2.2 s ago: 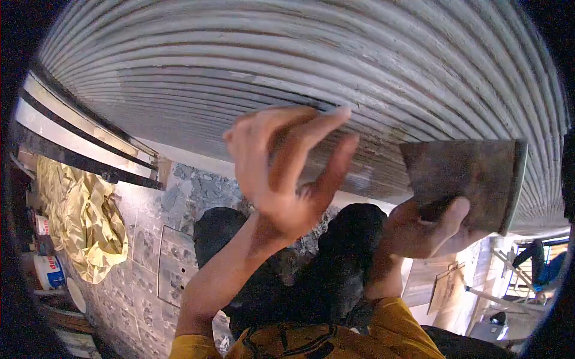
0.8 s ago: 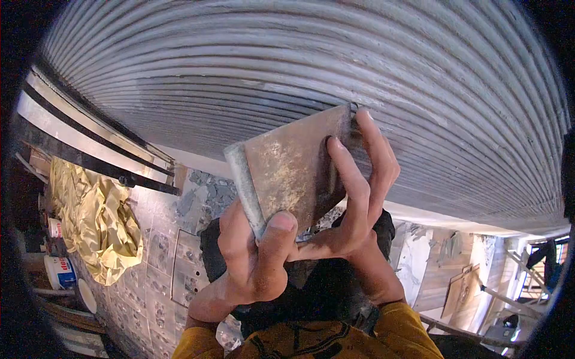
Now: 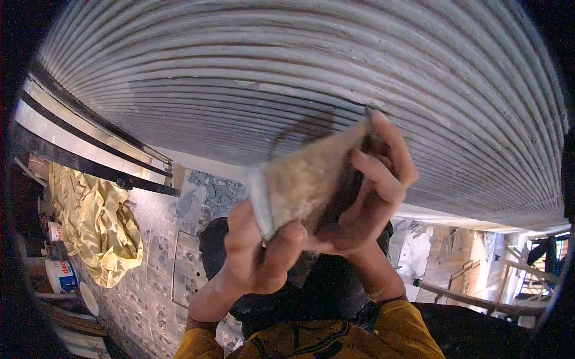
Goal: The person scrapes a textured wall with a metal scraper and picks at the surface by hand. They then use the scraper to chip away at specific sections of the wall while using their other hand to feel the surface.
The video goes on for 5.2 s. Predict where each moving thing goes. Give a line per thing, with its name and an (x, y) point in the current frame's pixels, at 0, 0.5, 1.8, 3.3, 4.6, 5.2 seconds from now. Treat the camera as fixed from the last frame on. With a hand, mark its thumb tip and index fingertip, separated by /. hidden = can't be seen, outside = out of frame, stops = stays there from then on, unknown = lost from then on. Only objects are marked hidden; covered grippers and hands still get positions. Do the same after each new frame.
flat rusty metal scraper: (310, 181) (260, 187) (428, 31) (193, 5) (212, 44) (220, 42)
left hand: (291, 232)/(283, 194) (258, 246)/(246, 211) (205, 120)/(199, 84) (180, 128)/(183, 98) (168, 120)/(168, 91) (170, 123)/(171, 99)
right hand: (273, 219)/(356, 150) (296, 249)/(375, 222) unknown

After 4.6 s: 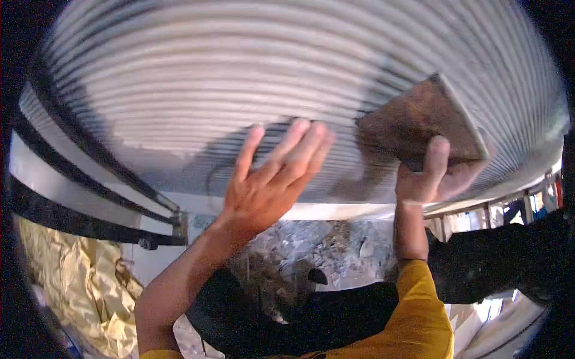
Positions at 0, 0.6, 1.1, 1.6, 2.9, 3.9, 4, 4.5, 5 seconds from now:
flat rusty metal scraper: (422, 126) (410, 119) (397, 110) (385, 109) (379, 105) (374, 99) (373, 99) (368, 92) (369, 96)
left hand: (295, 163)/(319, 136) (287, 167)/(310, 143) (304, 164)/(313, 142) (291, 163)/(304, 137) (297, 165)/(312, 144) (275, 154)/(300, 129) (275, 154)/(300, 129) (270, 149)/(295, 126) (267, 150)/(291, 126)
right hand: (428, 133)/(460, 121) (415, 138)/(467, 120) (409, 135)/(459, 112) (378, 125)/(411, 106) (395, 123)/(434, 95) (389, 120)/(434, 89) (388, 120)/(433, 87) (383, 113)/(432, 86) (387, 117)/(434, 89)

